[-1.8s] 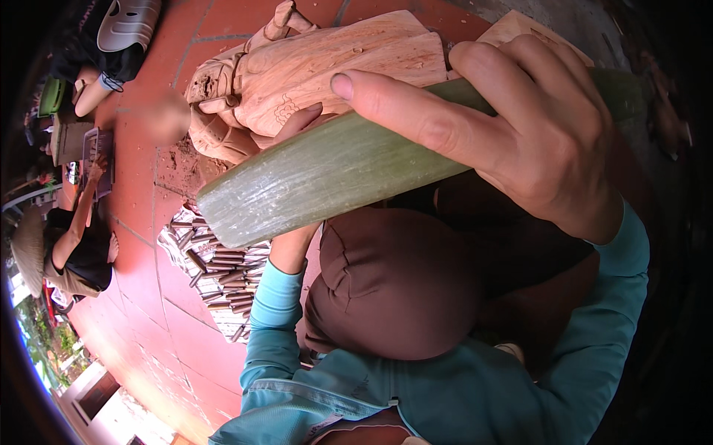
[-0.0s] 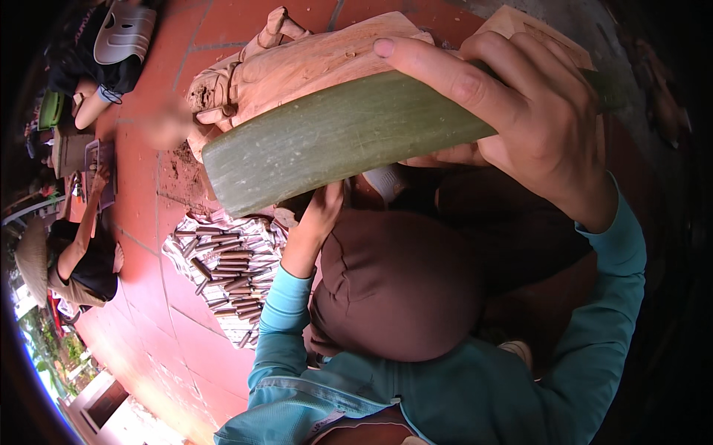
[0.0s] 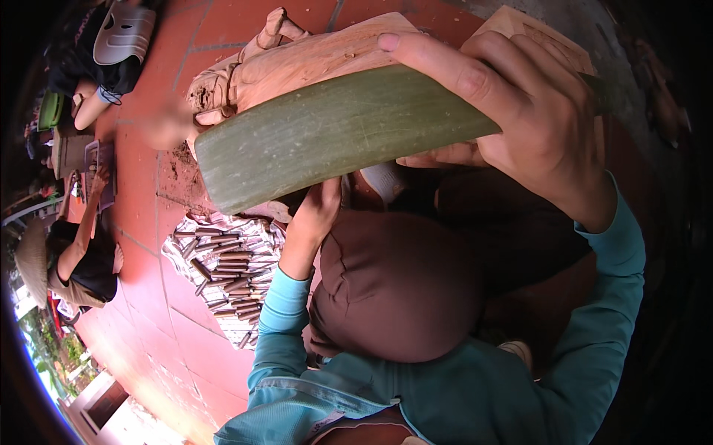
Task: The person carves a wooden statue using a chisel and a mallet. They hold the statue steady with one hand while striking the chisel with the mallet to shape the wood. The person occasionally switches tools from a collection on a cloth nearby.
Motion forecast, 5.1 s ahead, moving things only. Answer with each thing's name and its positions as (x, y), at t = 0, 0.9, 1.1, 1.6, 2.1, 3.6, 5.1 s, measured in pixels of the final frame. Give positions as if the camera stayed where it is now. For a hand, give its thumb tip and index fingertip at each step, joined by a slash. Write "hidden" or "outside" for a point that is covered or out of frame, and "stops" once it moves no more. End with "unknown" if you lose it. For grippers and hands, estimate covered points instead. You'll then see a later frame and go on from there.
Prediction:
green club mallet: (384, 120) (400, 51) (393, 55) (392, 44) (390, 43) (386, 45) (584, 54)
wooden-handled chisel: hidden (325, 106) (306, 119) (273, 100) (285, 112) hidden (397, 104)
left hand: (333, 161)/(320, 139) (347, 117)/(341, 100) (332, 115)/(321, 103) (316, 89)/(316, 78) (330, 105)/(328, 97) (339, 93)/(338, 81) (488, 145)/(481, 97)
right hand: (430, 132)/(389, 54) (489, 64)/outside (490, 87)/(453, 6) (458, 92)/outside (458, 103)/outside (465, 100)/outside (551, 87)/(559, 70)

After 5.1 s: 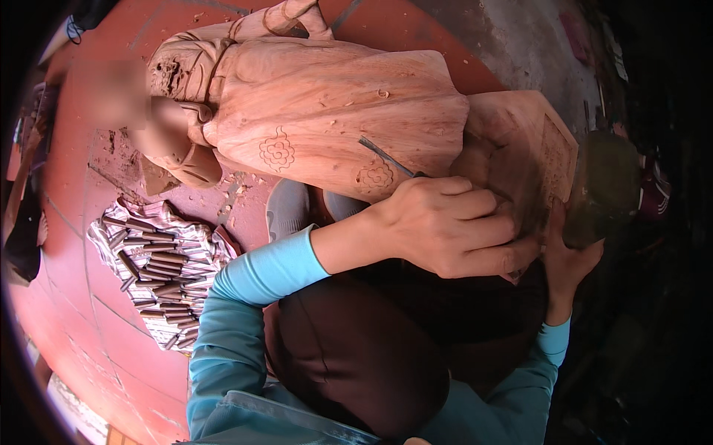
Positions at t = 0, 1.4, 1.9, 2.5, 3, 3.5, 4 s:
green club mallet: (602, 195) (619, 228) (561, 202) (578, 170) (549, 151) (535, 179) (543, 168)
wooden-handled chisel: (435, 187) (455, 205) (468, 213) (341, 236) (158, 267) (175, 292) (174, 283)
left hand: (508, 264)/(529, 235) (505, 255)/(517, 206) (484, 230)/(485, 190) (365, 238)/(365, 223) (171, 272)/(163, 276) (186, 294)/(178, 296) (182, 271)/(192, 279)
right hand: (560, 203)/(574, 194) (562, 212)/(573, 207) (556, 211)/(583, 197) (554, 196)/(578, 172) (535, 175)/(534, 166) (513, 229)/(522, 190) (529, 217)/(528, 186)

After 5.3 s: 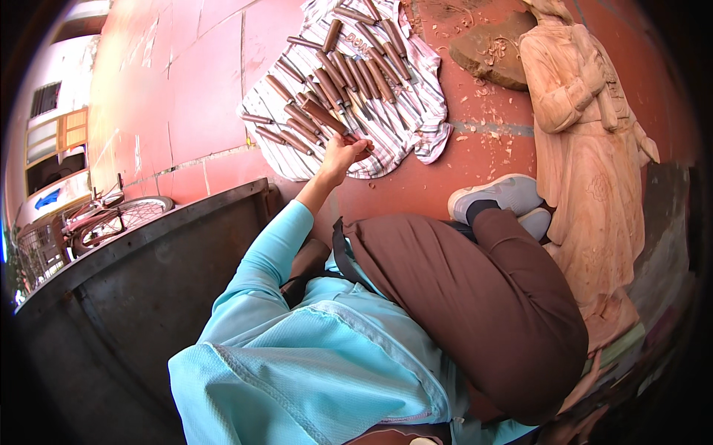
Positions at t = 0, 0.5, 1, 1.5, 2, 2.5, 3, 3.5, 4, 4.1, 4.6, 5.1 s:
green club mallet: (616, 347) (618, 347) (616, 348) (616, 349) (617, 346) (602, 358) (604, 354) (602, 355) (602, 356) (602, 354) (605, 352) (608, 351)
narrow wooden-handled gouge: hidden hidden hidden hidden (333, 129) (377, 110) (629, 106) (648, 211) (654, 223) (655, 223) (647, 213) (645, 216)
left hand: (366, 140)/(360, 140) (347, 141)/(338, 139) (342, 140)/(336, 140) (342, 137)/(336, 135) (343, 131)/(333, 131) (394, 107)/(392, 112) (648, 121)/(634, 80) (682, 183)/(681, 189) (688, 206)/(683, 205) (686, 207)/(683, 202) (677, 190)/(678, 189) (676, 204)/(672, 200)
right hand: (599, 354)/(600, 347) (592, 361)/(600, 349) (590, 367)/(601, 351) (596, 358)/(601, 346) (593, 361)/(601, 350) (597, 357)/(593, 357) (598, 350)/(594, 351) (598, 350)/(594, 352) (598, 351)/(596, 351) (598, 350)/(596, 350) (600, 347)/(597, 348) (603, 346)/(601, 345)

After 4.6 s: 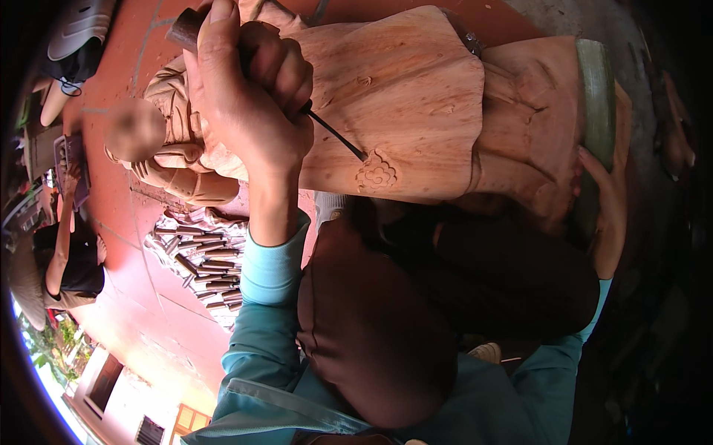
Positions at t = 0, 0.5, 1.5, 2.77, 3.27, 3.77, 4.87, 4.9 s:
narrow wooden-handled gouge: (284, 91) (310, 70) (290, 84) (276, 98) (257, 180) (263, 193) (251, 204) (255, 205)
left hand: (210, 19)/outside outside outside (201, 19)/outside (156, 169)/(205, 173) (172, 224)/(220, 213) (168, 242)/(215, 221) (168, 239)/(215, 220)

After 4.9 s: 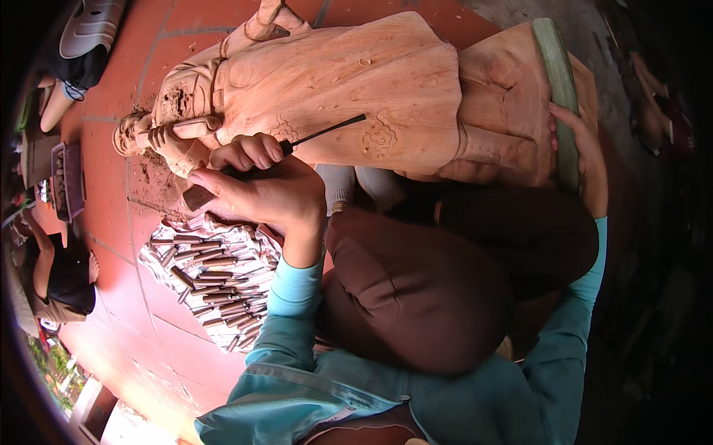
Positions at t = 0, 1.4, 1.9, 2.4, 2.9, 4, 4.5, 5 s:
narrow wooden-handled gouge: (273, 154) (299, 68) (333, 48) (319, 46) (318, 55) (326, 47) (446, 175) (445, 164)
left hand: (184, 184)/(233, 168) (247, 9)/outside outside outside outside outside (513, 220)/(543, 202) (517, 206)/(539, 175)

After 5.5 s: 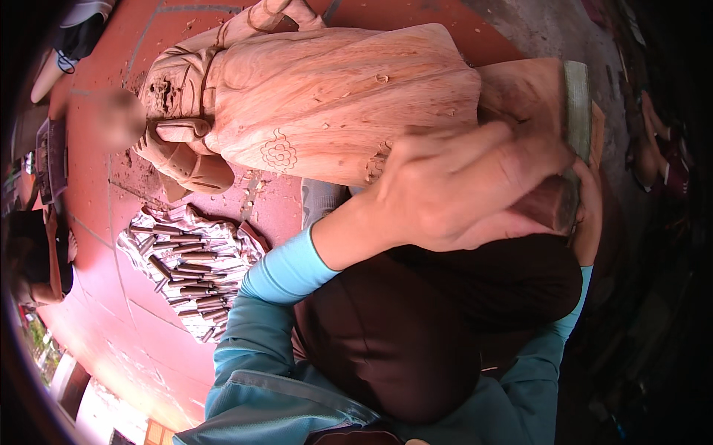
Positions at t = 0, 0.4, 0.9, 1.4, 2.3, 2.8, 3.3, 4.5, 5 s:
green club mallet: (578, 128) (576, 136) stops
narrow wooden-handled gouge: (490, 189) (464, 201) (449, 244) (296, 90) (307, 82) (263, 121) (263, 150) (262, 151) (316, 80)
left hand: (538, 221)/(542, 139) (532, 273)/(569, 230) (507, 220)/(488, 98) (218, 20)/outside outside (164, 98)/(189, 58) (168, 138)/(188, 73) (166, 138)/(183, 73) outside
right hand: (568, 146)/(562, 151) (568, 145)/(565, 148) (563, 147)/(563, 149) (563, 145)/(563, 146) (563, 146)/(563, 150) (565, 141)/(562, 143) (563, 144)/(560, 144) (565, 143)/(558, 133) (563, 141)/(560, 141)

